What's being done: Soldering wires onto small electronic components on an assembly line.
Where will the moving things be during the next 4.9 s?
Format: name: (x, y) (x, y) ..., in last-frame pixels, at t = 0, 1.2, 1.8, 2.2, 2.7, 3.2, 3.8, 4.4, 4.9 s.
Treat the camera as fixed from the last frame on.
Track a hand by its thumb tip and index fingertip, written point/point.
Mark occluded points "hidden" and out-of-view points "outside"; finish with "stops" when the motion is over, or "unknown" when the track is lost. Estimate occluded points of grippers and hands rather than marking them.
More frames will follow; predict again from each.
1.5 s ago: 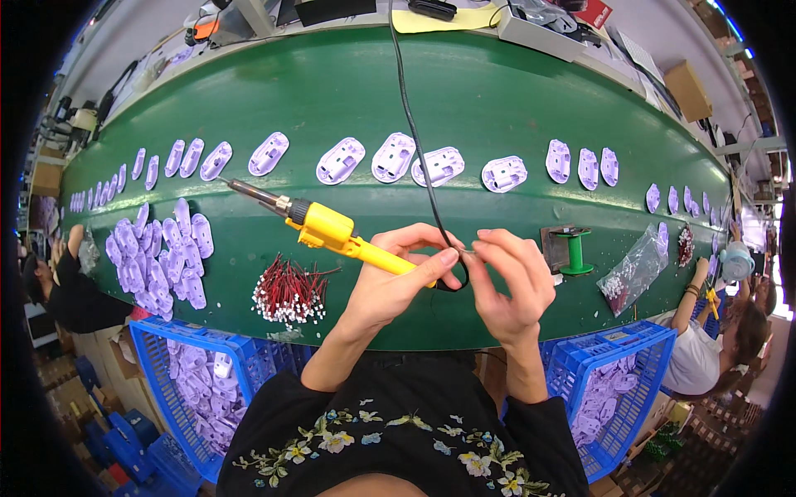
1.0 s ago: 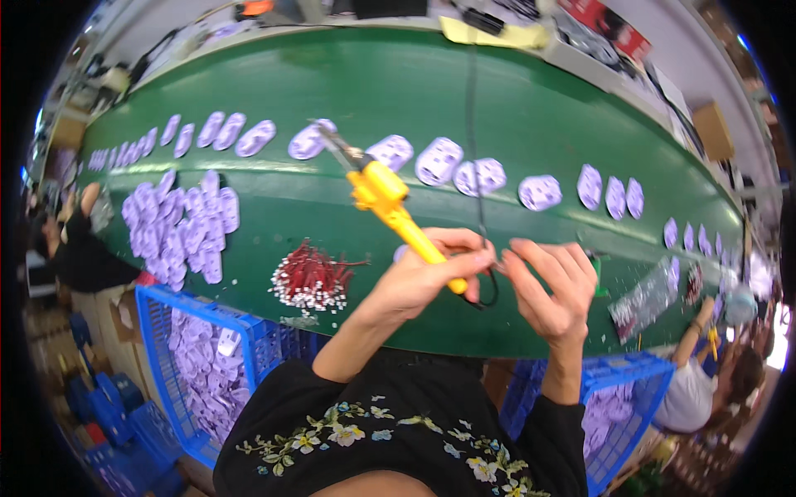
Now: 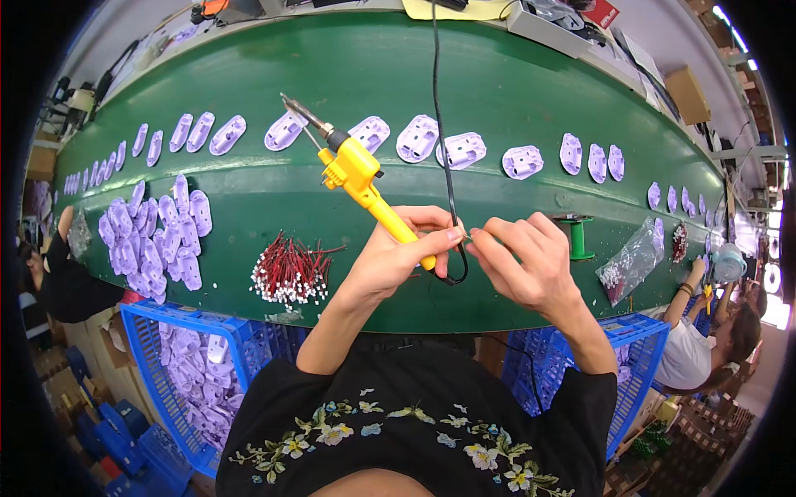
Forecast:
yellow soldering iron: (356, 178) (351, 195) (365, 186) (344, 208) (352, 189) (358, 194) (344, 198) (336, 199) (336, 197)
short piece of silver wire: (466, 236) (474, 241) (468, 246) (472, 247) (465, 242) (459, 252) (454, 259) (467, 246) (473, 241)
left hand: (456, 230)/(460, 237) (458, 240)/(458, 242) (461, 247)/(458, 250) (459, 244)/(458, 245) (455, 233)/(457, 233) (462, 236)/(462, 237) (454, 230)/(463, 229) (449, 229)/(458, 220) (439, 219)/(452, 211)
right hand: (484, 245)/(485, 235) (490, 244)/(496, 244) (476, 256)/(485, 247) (484, 239)/(495, 270) (471, 273)/(482, 279) (455, 290)/(471, 298) (453, 293)/(466, 292) (476, 273)/(482, 273) (492, 262)/(496, 261)

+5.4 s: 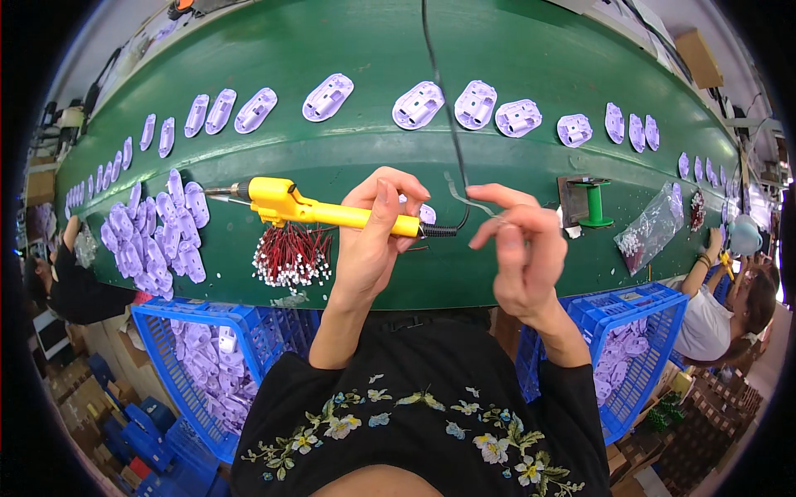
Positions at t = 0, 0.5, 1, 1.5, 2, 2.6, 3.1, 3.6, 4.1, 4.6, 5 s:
yellow soldering iron: (298, 207) (296, 223) (333, 156) (376, 150) (377, 164) (377, 177) (377, 179) (377, 182) (376, 187) (378, 190) (380, 182)
short piece of silver wire: (470, 203) (467, 174) (486, 177) (426, 145) (369, 76) (345, 78) (343, 80) (337, 80) (341, 75) (344, 78) (358, 88)
left hand: (379, 180)/(418, 194) (378, 193)/(401, 183) (323, 182)/(373, 143) (397, 186)/(396, 156) (377, 204)/(396, 172) (366, 212)/(400, 181) (361, 209)/(399, 182) (348, 204)/(398, 159) (338, 206)/(410, 164) (339, 198)/(417, 169) (345, 205)/(398, 163)
right hand: (499, 224)/(507, 213) (484, 206)/(491, 204) (503, 198)/(505, 194) (478, 172)/(488, 156) (437, 86)/(444, 80) (397, 64)/(403, 63) (396, 66)/(401, 62) (389, 67)/(395, 68) (392, 69)/(398, 71) (399, 71)/(409, 74) (421, 93)/(425, 79)

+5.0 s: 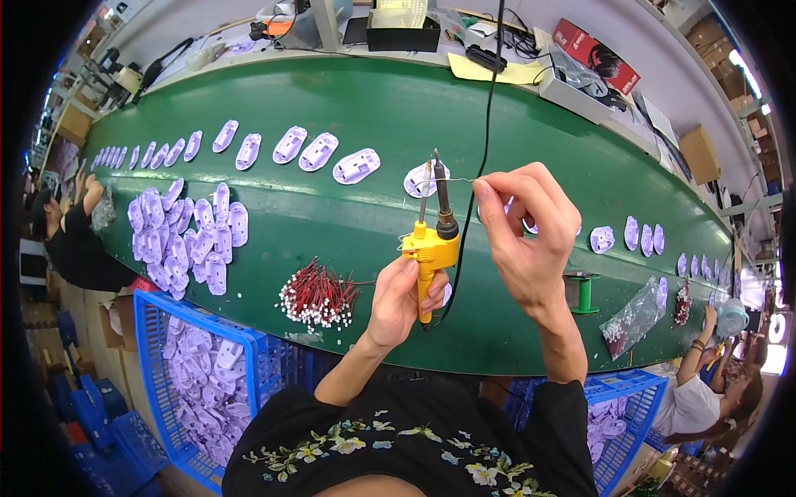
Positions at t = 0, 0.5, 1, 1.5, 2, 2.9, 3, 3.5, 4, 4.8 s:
yellow soldering iron: (432, 248) (433, 249) (420, 245) (434, 268) (446, 280) (431, 268) (432, 266) (449, 264) (429, 263) (443, 271)
short piece of silver wire: (446, 180) (474, 266) (469, 304) (523, 216) (475, 226) (463, 229) (462, 228) (483, 229) (477, 215) (464, 240)
left hand: (407, 258)/(445, 238) (406, 264)/(444, 254) (399, 275)/(434, 240) (407, 263)/(452, 261) (401, 257)/(464, 269) (461, 269)/(451, 269) (460, 268)/(450, 260) (437, 276)/(458, 240) (389, 229)/(439, 235) (433, 252)/(451, 261)
right hand: (484, 193)/(489, 186) (491, 284)/(504, 270) (489, 313)/(501, 298) (562, 228)/(559, 224) (517, 209)/(507, 216) (491, 229)/(489, 230) (489, 225)/(487, 227) (495, 228)/(492, 225) (506, 219)/(505, 219) (480, 231)/(477, 220)

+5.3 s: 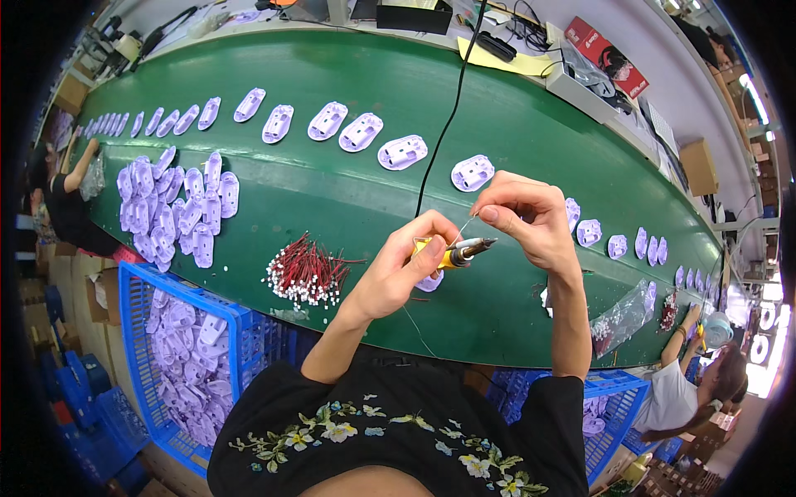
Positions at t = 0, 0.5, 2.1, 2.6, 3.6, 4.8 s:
yellow soldering iron: (442, 253) (428, 242) (431, 237) (425, 233) stops
short piece of silver wire: (461, 230) (465, 232) (484, 241) (459, 230) (455, 228) (453, 233)
left hand: (442, 240)/(458, 245) (442, 237)/(441, 220) (454, 235)/(424, 201) (444, 230)/(422, 197) (428, 225)/(418, 194) (436, 228)/(427, 194)
right hand: (481, 214)/(476, 209) (488, 241)/(484, 233) (481, 255)/(496, 244) (471, 248)/(473, 236) (456, 245)/(471, 238) (451, 245)/(463, 235)

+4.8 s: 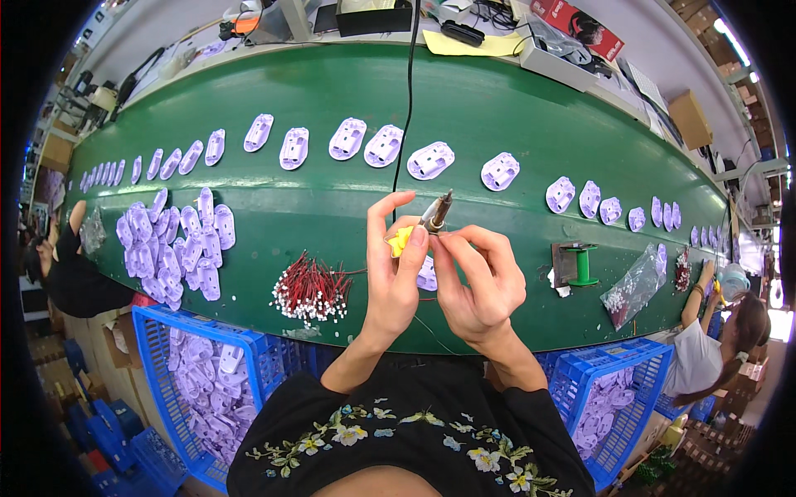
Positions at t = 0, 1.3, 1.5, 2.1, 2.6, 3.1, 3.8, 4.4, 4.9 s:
yellow soldering iron: (408, 236) (405, 241) (407, 243) (419, 246) (412, 250) (389, 217) (391, 228) (400, 242) (399, 249)
short piece of silver wire: (438, 231) (433, 241) (437, 244) (449, 244) (440, 256) (384, 199) (394, 210) (407, 221) (401, 227)
left hand: (420, 229)/(407, 196) (414, 232)/(401, 198) (413, 232)/(405, 199) (430, 247)/(416, 205) (422, 267)/(394, 215) (368, 213)/(374, 184) (359, 218)/(392, 190) (360, 228)/(408, 200) (364, 240)/(410, 207)
right hand: (439, 243)/(447, 232) (438, 251)/(466, 242) (441, 250)/(462, 238) (453, 248)/(464, 244) (463, 248)/(455, 252) (432, 231)/(445, 207) (412, 223)/(419, 213) (431, 219)/(428, 213) (422, 226)/(431, 222)

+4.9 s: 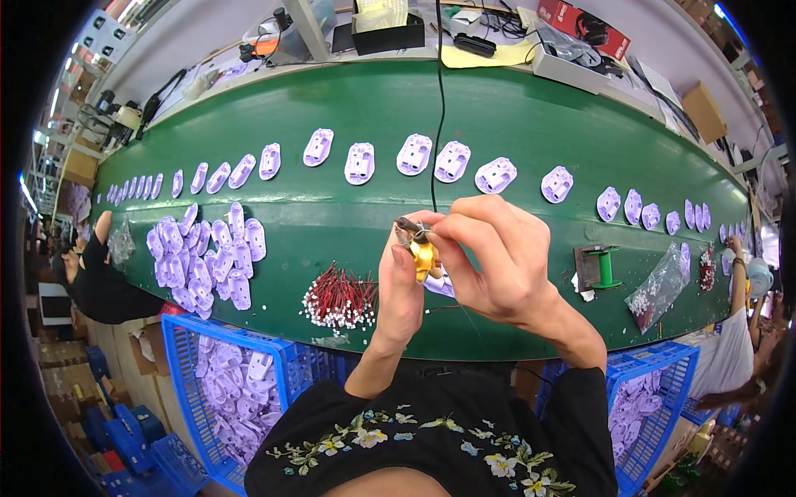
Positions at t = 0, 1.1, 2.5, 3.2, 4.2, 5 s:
yellow soldering iron: (423, 253) (434, 268) (545, 200) (349, 169) (429, 212) (496, 204)
long strand of solder wire: (471, 323) hidden hidden hidden hidden (590, 307)
left hand: (389, 245)/(433, 215) (296, 216)/(307, 203) (387, 308)/(365, 273) (380, 180)/(385, 162) (512, 326)/(532, 311) (598, 357)/(597, 346)
right hand: (442, 231)/(450, 226) (385, 258)/(392, 238) (527, 207)/(502, 212) (436, 234)/(453, 222) (424, 237)/(428, 206) (499, 226)/(496, 201)

